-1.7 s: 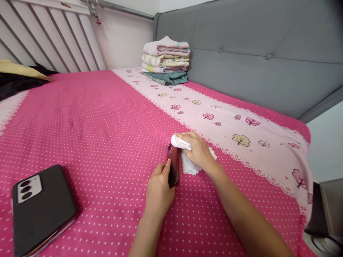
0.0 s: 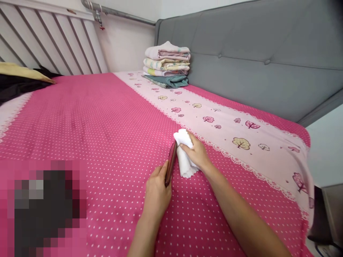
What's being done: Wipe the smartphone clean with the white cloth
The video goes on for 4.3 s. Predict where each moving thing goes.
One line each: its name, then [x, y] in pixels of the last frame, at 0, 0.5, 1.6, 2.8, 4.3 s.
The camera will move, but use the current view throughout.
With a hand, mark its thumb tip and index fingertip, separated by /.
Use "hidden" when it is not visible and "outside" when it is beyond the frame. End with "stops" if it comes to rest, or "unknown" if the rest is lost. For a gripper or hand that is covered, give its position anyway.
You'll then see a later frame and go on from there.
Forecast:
bronze smartphone: [171, 163] [171, 161] [166, 176] [141, 178] [142, 179]
white cloth: [185, 153] [193, 149] [189, 160] [183, 173] [174, 178]
left hand: [167, 178]/[169, 161] [175, 173]/[174, 166] [169, 174]/[175, 170] [132, 165]/[128, 158] [133, 165]/[139, 167]
right hand: [182, 145]/[182, 132] [185, 142]/[188, 137] [193, 159]/[175, 154] [174, 171]/[155, 158] [169, 176]/[148, 162]

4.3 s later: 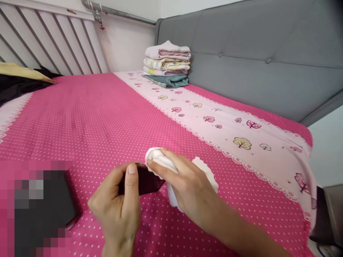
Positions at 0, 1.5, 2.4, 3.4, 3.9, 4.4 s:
bronze smartphone: [143, 180] hidden [149, 168] [147, 169] [147, 169] [143, 170]
white cloth: [174, 178] [174, 185] [178, 178] [195, 149] [194, 158] [180, 156]
right hand: [169, 177]/[148, 163] [175, 170]/[155, 159] [173, 183]/[161, 158] [196, 143]/[186, 139] [191, 140]/[189, 134] [156, 169]/[152, 160]

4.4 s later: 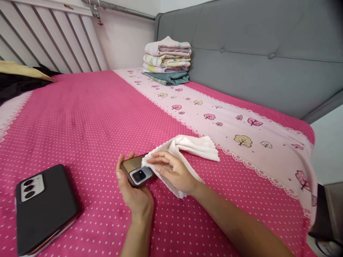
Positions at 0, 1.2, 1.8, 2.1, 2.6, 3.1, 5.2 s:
bronze smartphone: [143, 168] [145, 167] [139, 171] [141, 170] [144, 168] [145, 168] [135, 162]
white cloth: [180, 153] [185, 152] [178, 155] [179, 153] [184, 151] [188, 154] [172, 162]
left hand: [116, 171]/[125, 157] [118, 170]/[125, 159] [117, 172]/[126, 161] [120, 171]/[127, 160] [121, 171]/[127, 160] [121, 172]/[127, 160] [114, 182]/[130, 155]
right hand: [156, 167]/[151, 157] [153, 166]/[159, 152] [144, 183]/[140, 161] [147, 164]/[142, 153] [152, 158]/[154, 150] [153, 170]/[161, 157] [146, 226]/[135, 173]

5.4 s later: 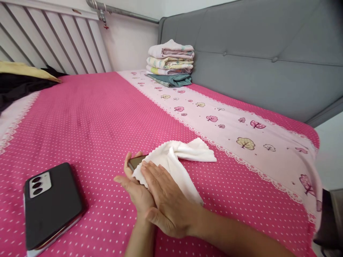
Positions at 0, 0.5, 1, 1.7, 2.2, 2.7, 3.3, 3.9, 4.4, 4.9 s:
bronze smartphone: [138, 163] [138, 166] [146, 166] [148, 166] [145, 168] [145, 168] [147, 169] [155, 167] [160, 166] [162, 166]
white cloth: [174, 164] [176, 162] [182, 155] [188, 151] [188, 151] [188, 150] [188, 150] [194, 148] [198, 146] [198, 146]
left hand: [112, 178]/[131, 155] [109, 175]/[129, 156] [107, 176]/[130, 156] [108, 175]/[129, 156] [111, 172]/[120, 168] [120, 169]/[115, 163] [125, 167]/[119, 163] [142, 164]/[136, 159] [149, 162]/[144, 158] [152, 160]/[150, 156]
right hand: [143, 219]/[142, 170] [143, 200]/[146, 165] [155, 174]/[157, 156] [160, 166]/[165, 155] [161, 167]/[165, 157] [160, 167]/[165, 156] [159, 170]/[164, 154] [168, 158]/[172, 151] [171, 154]/[178, 154] [171, 155]/[176, 152]

